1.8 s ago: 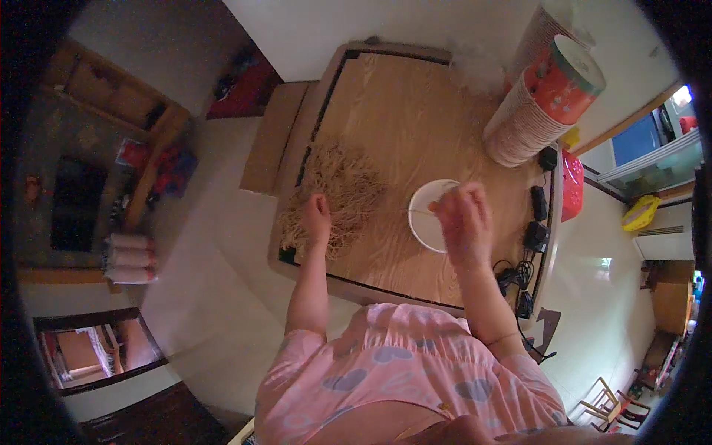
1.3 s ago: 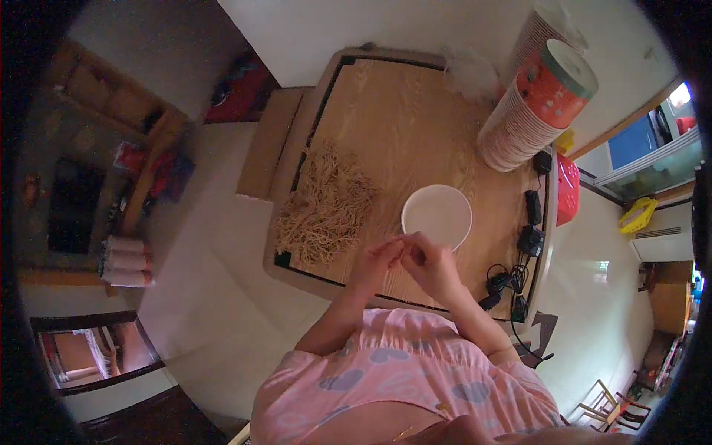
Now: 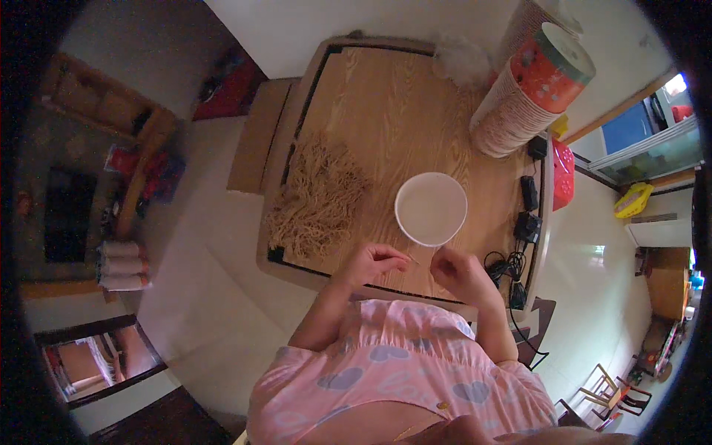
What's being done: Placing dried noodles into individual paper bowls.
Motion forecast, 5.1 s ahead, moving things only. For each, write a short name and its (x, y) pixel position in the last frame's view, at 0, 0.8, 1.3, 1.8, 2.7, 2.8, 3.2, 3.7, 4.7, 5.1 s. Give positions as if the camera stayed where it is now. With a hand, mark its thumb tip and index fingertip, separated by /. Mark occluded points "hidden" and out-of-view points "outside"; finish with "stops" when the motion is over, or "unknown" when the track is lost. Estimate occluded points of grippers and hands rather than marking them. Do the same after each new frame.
white paper bowl: (431, 209) (431, 209) (432, 225) (433, 237) stops
thin tan noodle-like string: (419, 264) (423, 239) (418, 234) (413, 230) (409, 232) (409, 232) (409, 232) (406, 233) (406, 217) (406, 217)
left hand: (403, 264)/(406, 260) (415, 215)/(413, 214) (408, 209)/(408, 197) (398, 237)/(397, 224) (406, 229)/(404, 233) (405, 229)/(403, 235) (406, 230)/(404, 239) (404, 234)/(402, 233) (395, 219)/(400, 211) (396, 220)/(401, 212)
right hand: (437, 272)/(439, 267) (437, 231)/(439, 232) (493, 230)/(494, 230) (422, 230)/(421, 233) (413, 236)/(414, 235) (413, 236)/(414, 234) (414, 236)/(415, 235) (412, 236)/(413, 235) (409, 224)/(411, 224) (408, 224)/(410, 223)

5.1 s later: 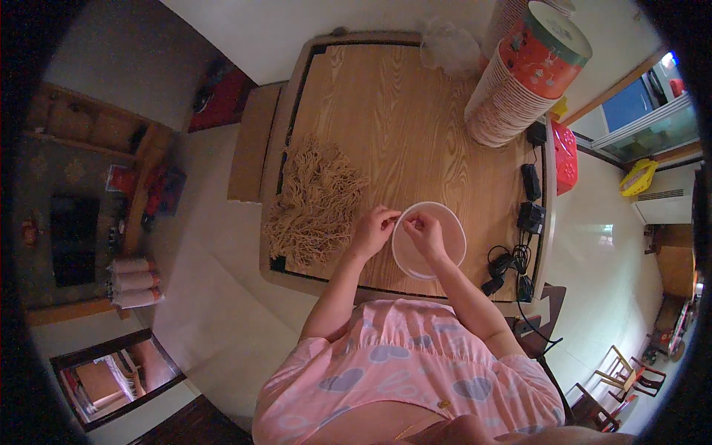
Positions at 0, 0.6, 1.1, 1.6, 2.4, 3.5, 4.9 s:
white paper bowl: (429, 239) (433, 242) (452, 244) (436, 261) stops
left hand: (393, 222)/(398, 214) (395, 225)/(397, 225) (405, 231)/(408, 230) (411, 217)/(411, 214) (419, 222)/(419, 221) (408, 231)/(404, 229) (406, 221)/(409, 225)
right hand: (406, 225)/(408, 223) (399, 270)/(396, 260) (399, 233)/(398, 228) (421, 223)/(422, 218) (413, 209)/(424, 214) (422, 209)/(423, 207) (416, 224)/(416, 223)

